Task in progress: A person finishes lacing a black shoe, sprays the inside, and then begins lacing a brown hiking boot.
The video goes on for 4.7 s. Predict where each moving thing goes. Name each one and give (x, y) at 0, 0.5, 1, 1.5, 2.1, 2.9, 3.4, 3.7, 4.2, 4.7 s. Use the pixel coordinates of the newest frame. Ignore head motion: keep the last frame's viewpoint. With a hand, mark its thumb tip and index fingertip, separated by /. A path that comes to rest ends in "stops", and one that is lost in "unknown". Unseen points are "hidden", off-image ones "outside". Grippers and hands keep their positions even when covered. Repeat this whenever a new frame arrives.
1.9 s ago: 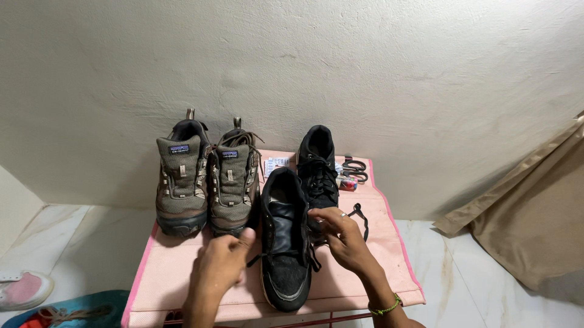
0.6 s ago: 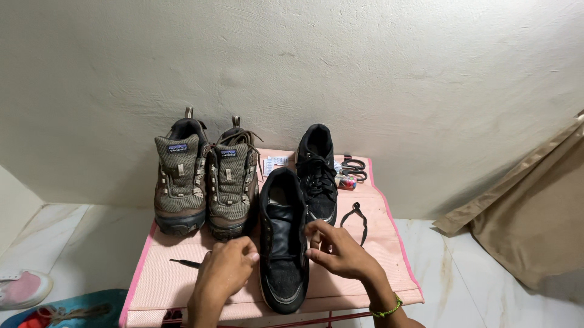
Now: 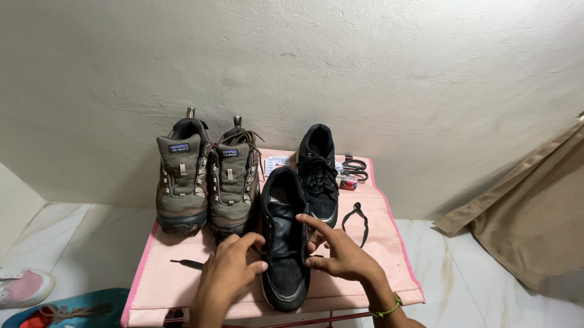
black shoelace: (283, 255) (282, 256) (284, 255) (282, 256) (283, 255) (311, 251) (311, 248) (309, 250) (286, 255) (284, 255)
left hand: (265, 266)/(263, 246) (237, 247)/(233, 243) (266, 268)/(261, 238) (216, 243)/(217, 238) (236, 249)/(232, 254) (257, 245)/(248, 219) (239, 220)/(246, 206) (252, 227)/(252, 200) (274, 261)/(272, 224) (239, 223)/(234, 206)
right hand: (306, 265)/(297, 218) (320, 256)/(300, 222) (323, 246)/(314, 230) (310, 252)/(295, 238) (316, 250)/(294, 231) (347, 239)/(342, 234) (344, 218)/(342, 216) (331, 229)/(329, 229) (308, 252)/(306, 240) (319, 243)/(313, 241)

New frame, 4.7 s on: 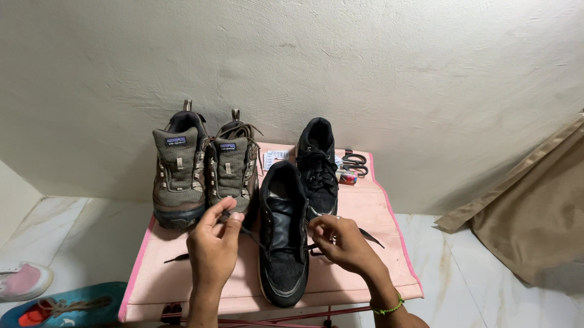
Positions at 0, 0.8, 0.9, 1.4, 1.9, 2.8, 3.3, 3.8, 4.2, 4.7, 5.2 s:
black shoelace: (283, 250) (295, 237) (313, 244) (307, 247) (262, 206) (284, 213) (298, 206) (293, 206) (296, 210) (307, 238) (288, 251)
left hand: (237, 217)/(232, 200) (289, 246)/(291, 205) (285, 240)/(287, 206) (260, 230)/(261, 201) (215, 227)/(213, 210) (229, 230)/(231, 224) (206, 225)/(215, 212) (178, 224)/(190, 209) (172, 230)/(183, 208) (299, 238)/(303, 220) (223, 212)/(231, 204)
right hand: (318, 238)/(312, 236) (320, 218)/(315, 215) (343, 208)/(336, 206) (355, 207)/(358, 184) (305, 234)/(293, 231) (347, 209)/(344, 199) (401, 195)/(405, 189) (378, 200)/(378, 192) (364, 203)/(372, 197) (309, 235)/(313, 220) (334, 225)/(329, 220)

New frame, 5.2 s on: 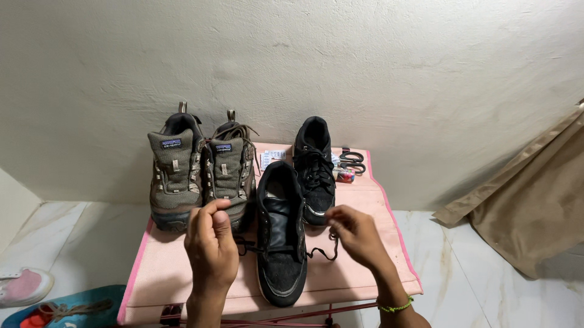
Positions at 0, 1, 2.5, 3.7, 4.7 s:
black shoelace: (285, 250) (300, 239) (304, 240) (280, 239) (283, 244)
left hand: (218, 213)/(227, 204) (284, 246)/(298, 218) (295, 244)/(297, 236) (238, 213)/(233, 209) (245, 252)/(248, 226)
right hand: (331, 223)/(326, 218) (306, 230)/(308, 234) (305, 232)/(304, 233) (305, 258)/(302, 235) (312, 243)/(312, 246)

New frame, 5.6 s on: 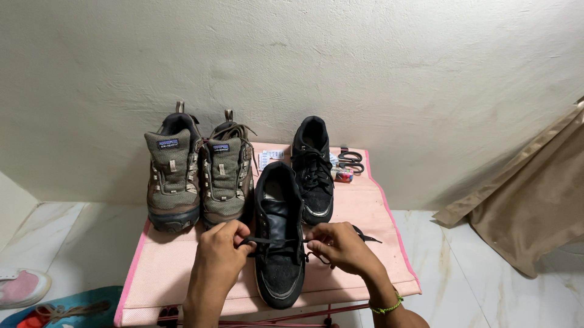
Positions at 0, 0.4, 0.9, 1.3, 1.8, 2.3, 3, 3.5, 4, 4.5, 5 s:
black shoelace: (281, 242) (293, 241) (306, 241) (302, 242) (304, 241) (322, 240) (311, 240) (335, 235) (309, 243) stops
left hand: (252, 247)/(248, 238) (249, 240)/(245, 247) (272, 254)/(272, 244) (274, 248)/(274, 240) (276, 255)/(275, 236) (268, 257)/(278, 236) (272, 260)/(272, 240) (274, 258)/(273, 238) (274, 255)/(275, 239) (293, 245)/(286, 238) (287, 246)/(286, 236)
right hand: (308, 244)/(311, 246) (329, 238)/(323, 239) (324, 235)/(325, 241) (309, 239)/(307, 234) (318, 239)/(319, 242) (342, 237)/(335, 236) (329, 232)/(325, 228) (382, 194)/(380, 183) (301, 225)/(308, 238) (312, 224)/(322, 221) (313, 226)/(323, 216)

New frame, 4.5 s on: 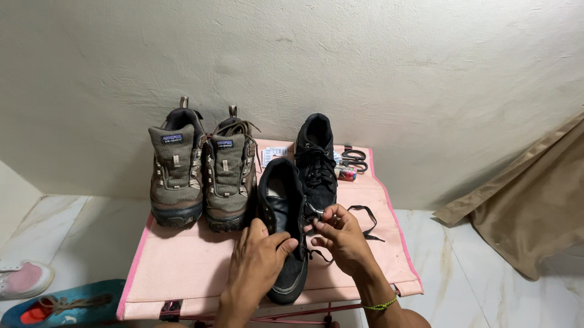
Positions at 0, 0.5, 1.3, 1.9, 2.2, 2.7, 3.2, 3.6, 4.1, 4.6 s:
black shoelace: (312, 248) (311, 244) (316, 245) (322, 220) (310, 227) (292, 236) (293, 239) (297, 237) (289, 240) (298, 239)
left hand: (296, 243)/(289, 236) (290, 244)/(288, 234) (277, 233)/(287, 225) (268, 232)/(270, 203) (249, 219)/(257, 210) (222, 206)/(210, 195) (293, 249)/(279, 215) (284, 238)/(285, 229) (268, 219)/(250, 237) (296, 243)/(291, 246)
right hand: (315, 222)/(326, 220) (316, 224)/(326, 215) (335, 249)/(334, 237) (356, 215)/(361, 208) (347, 218)/(350, 210) (308, 239)/(308, 224) (293, 244)/(298, 242) (313, 228)/(309, 229) (298, 243)/(300, 246) (300, 242)/(301, 248)

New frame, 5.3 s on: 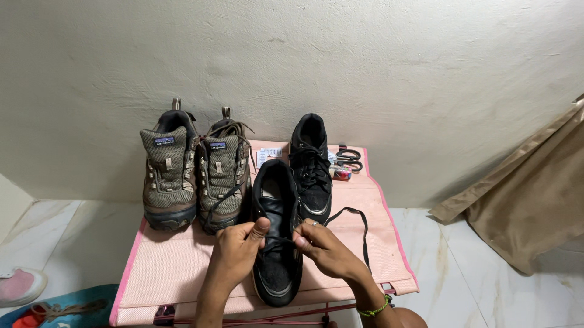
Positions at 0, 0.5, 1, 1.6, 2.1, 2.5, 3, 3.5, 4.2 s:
black shoelace: (285, 241) (290, 237) (295, 238) (292, 236) (288, 236) (291, 224) (330, 221) stops
left hand: (267, 222)/(258, 251) (281, 240)/(277, 235) (288, 249)/(284, 228) (277, 246)/(274, 239) (274, 234)/(270, 246) (252, 229)/(253, 236) (291, 254)/(270, 276) (276, 265)/(282, 268) (265, 221)/(265, 230)
right hand: (295, 238)/(298, 247) (304, 231)/(305, 248) (308, 228)/(311, 243) (310, 224)/(312, 240) (304, 230)/(299, 232) (316, 233)/(312, 233) (284, 266)/(273, 244) (275, 265)/(267, 248) (285, 240)/(279, 235)

